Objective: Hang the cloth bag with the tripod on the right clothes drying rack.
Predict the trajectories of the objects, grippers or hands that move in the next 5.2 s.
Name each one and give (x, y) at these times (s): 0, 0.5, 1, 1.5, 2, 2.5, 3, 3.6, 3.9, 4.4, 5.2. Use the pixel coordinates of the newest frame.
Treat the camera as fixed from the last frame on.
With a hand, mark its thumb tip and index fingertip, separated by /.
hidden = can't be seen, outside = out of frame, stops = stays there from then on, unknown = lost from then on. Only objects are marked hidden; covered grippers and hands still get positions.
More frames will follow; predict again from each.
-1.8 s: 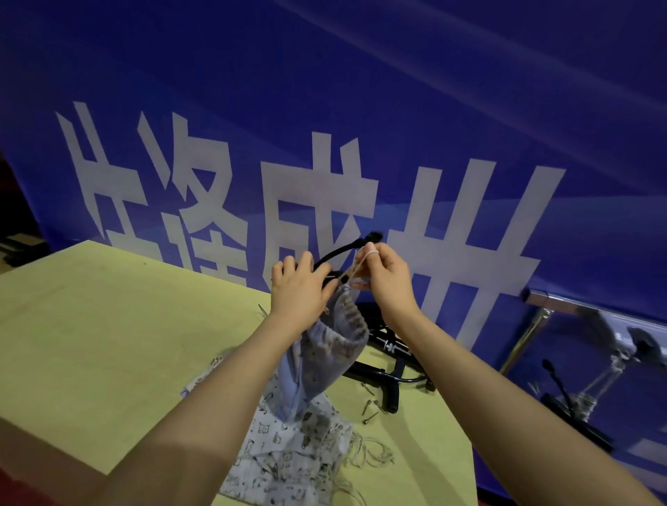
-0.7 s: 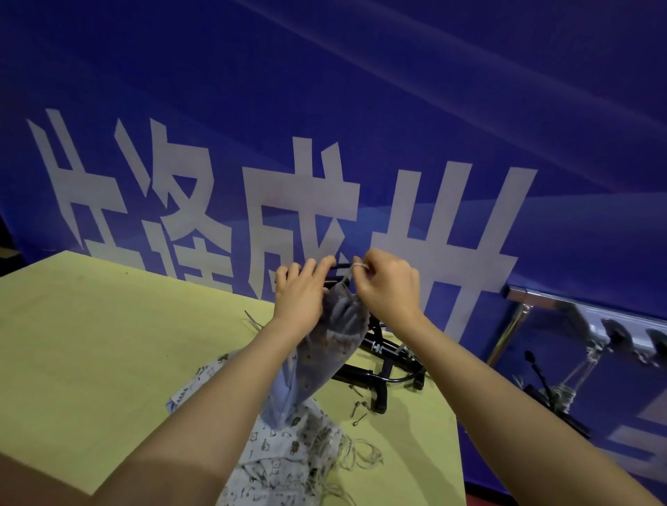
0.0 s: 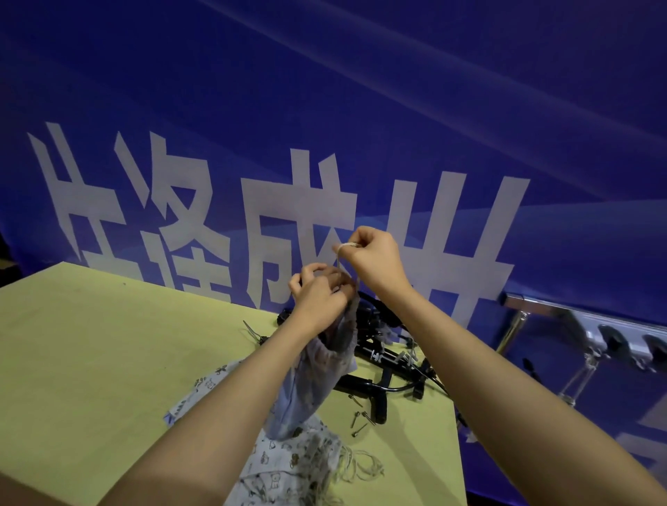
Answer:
blue printed drawstring bag: (316, 367) (324, 367) (316, 362) (316, 371) (311, 372) (370, 335) (499, 387) outside outside outside (548, 476)
black hand pump with hose: hidden hidden hidden hidden hidden (383, 252) (539, 316) (597, 475) outside (612, 479) (575, 448)
left hand: (347, 282)/(353, 283) (355, 284)/(354, 297) (365, 274)/(360, 284) (366, 303)/(361, 306) (356, 295)/(349, 292) (393, 248)/(385, 259) (568, 308)/(550, 320) outside outside outside (629, 383)/(641, 389)
right hand: (339, 245)/(348, 256) (362, 225)/(369, 243) (352, 214)/(365, 239) (370, 213)/(378, 232) (372, 211)/(380, 229) (428, 174)/(445, 190) (623, 228)/(651, 253) outside outside outside (653, 380)/(643, 379)

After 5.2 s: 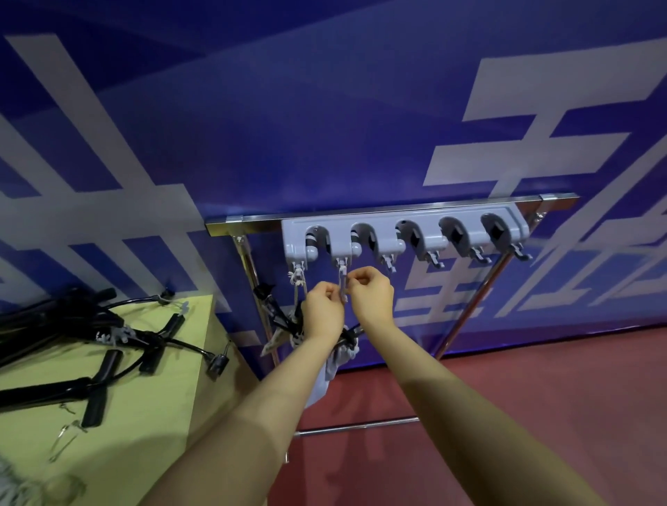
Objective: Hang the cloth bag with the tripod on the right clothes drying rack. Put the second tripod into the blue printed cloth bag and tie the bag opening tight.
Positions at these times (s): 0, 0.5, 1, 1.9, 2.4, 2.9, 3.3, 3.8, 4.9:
blue printed drawstring bag: (327, 370) (341, 364) stops
black hand pump with hose: (348, 337) (363, 315) stops
left hand: (334, 290)/(343, 294) (259, 325)/(262, 325) (20, 411)/(39, 414) outside outside outside outside outside outside
right hand: (355, 280)/(349, 280) (284, 315)/(277, 324) (60, 397)/(49, 412) outside outside outside outside (19, 413)/(18, 416) outside

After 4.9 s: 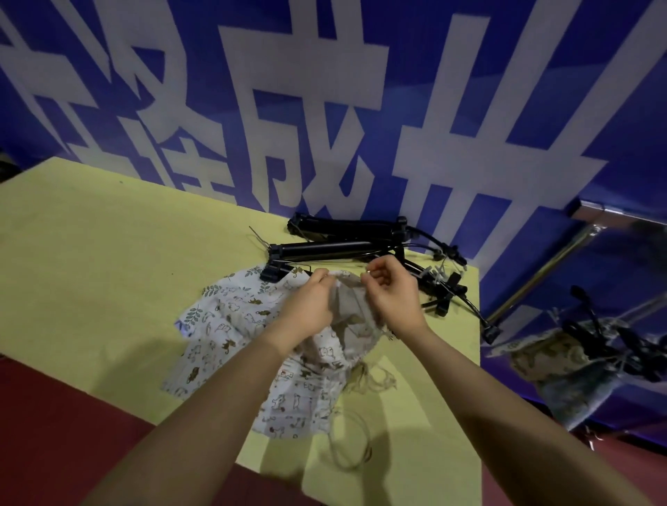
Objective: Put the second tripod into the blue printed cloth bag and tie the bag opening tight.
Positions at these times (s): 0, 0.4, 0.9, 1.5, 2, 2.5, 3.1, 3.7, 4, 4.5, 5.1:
white animal-print drawstring bag: (325, 336) (308, 340) (316, 334) (305, 335) (310, 341) (306, 343) (303, 342) (311, 356) (315, 372) (319, 366) (300, 358)
black hand pump with hose: (279, 271) (279, 271) (331, 283) (330, 283) (347, 263) (360, 295) (381, 306) (371, 303) (370, 287) (357, 287) (337, 245)
left hand: (325, 308)/(333, 274) (314, 306)/(327, 276) (309, 309)/(318, 303) (309, 310)/(316, 297) (300, 299)/(313, 279) (297, 306)/(294, 301) (292, 292)/(298, 247) (320, 294)/(342, 252) (338, 314)/(347, 275) (338, 308)/(330, 272) (326, 283)/(304, 264)
right hand: (363, 273)/(367, 269) (331, 306)/(328, 301) (356, 286)/(356, 274) (348, 295)/(350, 276) (353, 287)/(369, 267) (376, 315)/(380, 291) (407, 327)/(404, 301) (395, 308)/(390, 286) (368, 295)/(362, 275) (356, 297)/(344, 270) (365, 279)/(354, 289)

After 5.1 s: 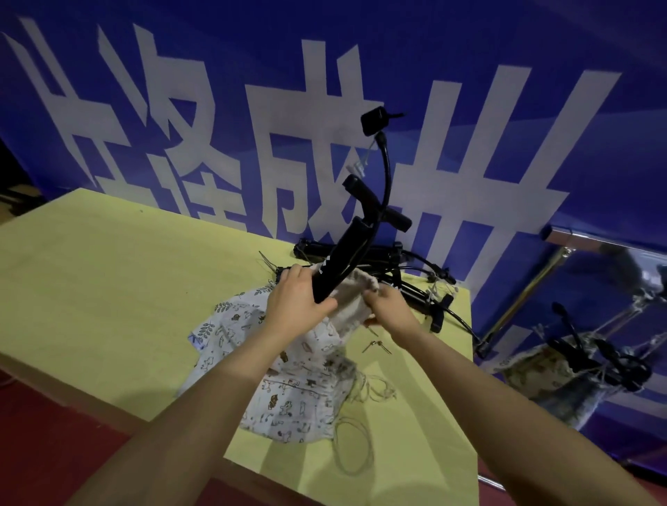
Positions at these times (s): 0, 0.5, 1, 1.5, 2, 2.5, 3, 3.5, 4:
white animal-print drawstring bag: (313, 349) (319, 321) (323, 333) (329, 350) (324, 351) (335, 347) (333, 344) (339, 347) (339, 331)
black hand pump with hose: (342, 261) (323, 235) (313, 259) (321, 268) (315, 269) (324, 238) (309, 219) (315, 217) (305, 219)
left hand: (333, 293)/(313, 277) (334, 245)/(323, 227) (335, 237)/(318, 213) (341, 244)/(329, 221) (330, 260)/(311, 238) (322, 260)/(325, 221) (350, 258)/(347, 253) (368, 251)/(366, 243) (356, 233)/(361, 227)
right hand: (366, 290)/(357, 299) (351, 236)/(339, 238) (356, 240)/(354, 248) (359, 279)/(361, 281) (370, 286)/(371, 286) (383, 253)/(371, 237) (370, 232)/(373, 250) (377, 218)/(377, 235) (400, 161)/(407, 187)

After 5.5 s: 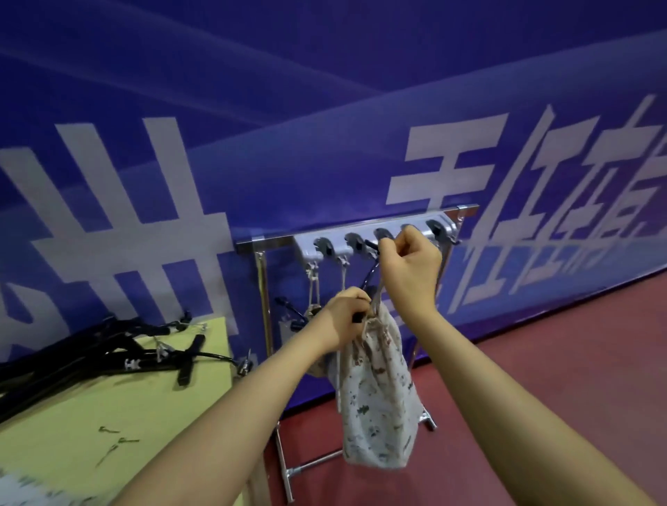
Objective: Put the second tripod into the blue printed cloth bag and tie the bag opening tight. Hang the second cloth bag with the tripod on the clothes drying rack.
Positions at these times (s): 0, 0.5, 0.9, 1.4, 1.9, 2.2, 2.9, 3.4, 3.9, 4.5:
white animal-print drawstring bag: (377, 396) (394, 413) (381, 362) (374, 359) (367, 350) (366, 347) (367, 353) stops
black hand pump with hose: (362, 308) (446, 351) (432, 345) (398, 345) (373, 315) (375, 319) (385, 308) (385, 308) hidden hidden
left hand: (360, 321)/(369, 318) (418, 315)/(419, 323) (412, 290)/(418, 295) (386, 281)/(393, 278) (373, 262)/(378, 264) (369, 267)/(374, 271) (332, 283)/(337, 282) (136, 375)/(142, 379) outside outside
right hand: (388, 244)/(403, 260) (429, 282)/(437, 295) (422, 285)/(429, 295) (399, 273)/(395, 268) (386, 249)/(380, 245) (382, 260)/(376, 257) (350, 284)/(346, 291) (170, 361)/(166, 373) outside outside

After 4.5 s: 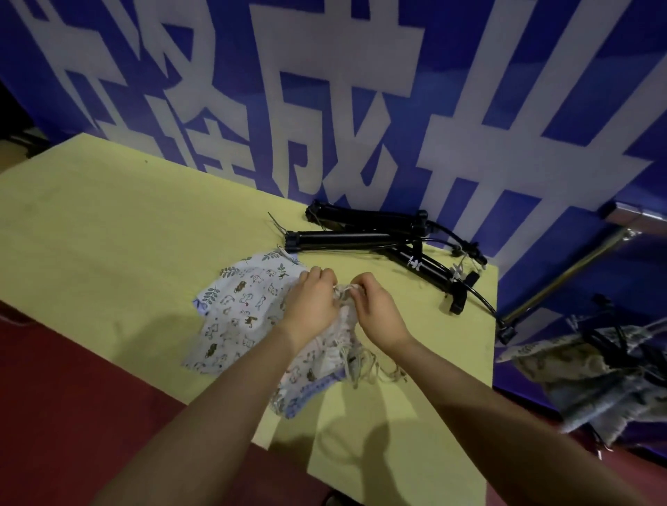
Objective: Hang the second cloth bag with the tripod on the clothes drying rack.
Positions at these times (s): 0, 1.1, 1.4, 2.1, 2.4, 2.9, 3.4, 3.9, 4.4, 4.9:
white animal-print drawstring bag: (266, 323) (349, 226) (342, 266) (305, 300) (302, 300) (304, 287) (326, 296) (319, 306) (317, 303) (317, 286)
black hand pump with hose: (367, 219) (367, 219) (367, 219) (367, 219) (367, 219) (367, 219) (367, 219) (363, 221) (361, 212) (392, 197)
small metal inflation needle: (399, 326) (399, 326) (399, 326) (394, 320) (405, 294) hidden hidden hidden hidden hidden
left hand: (341, 291)/(333, 276) (318, 211)/(336, 170) (324, 247)/(346, 220) (344, 289)/(359, 265) (348, 309)/(365, 264) (357, 298)/(366, 254) (350, 256)/(359, 237) (355, 246)/(357, 230) (349, 249)/(355, 231) (351, 257)/(359, 240)
right hand: (352, 285)/(350, 288) (388, 225)/(382, 239) (392, 245)/(381, 258) (404, 323)/(405, 323) (409, 299)/(409, 301) (367, 304)/(366, 303) (382, 228)/(381, 218) (377, 227)/(380, 209) (374, 224)/(383, 208) (405, 228)/(415, 201)

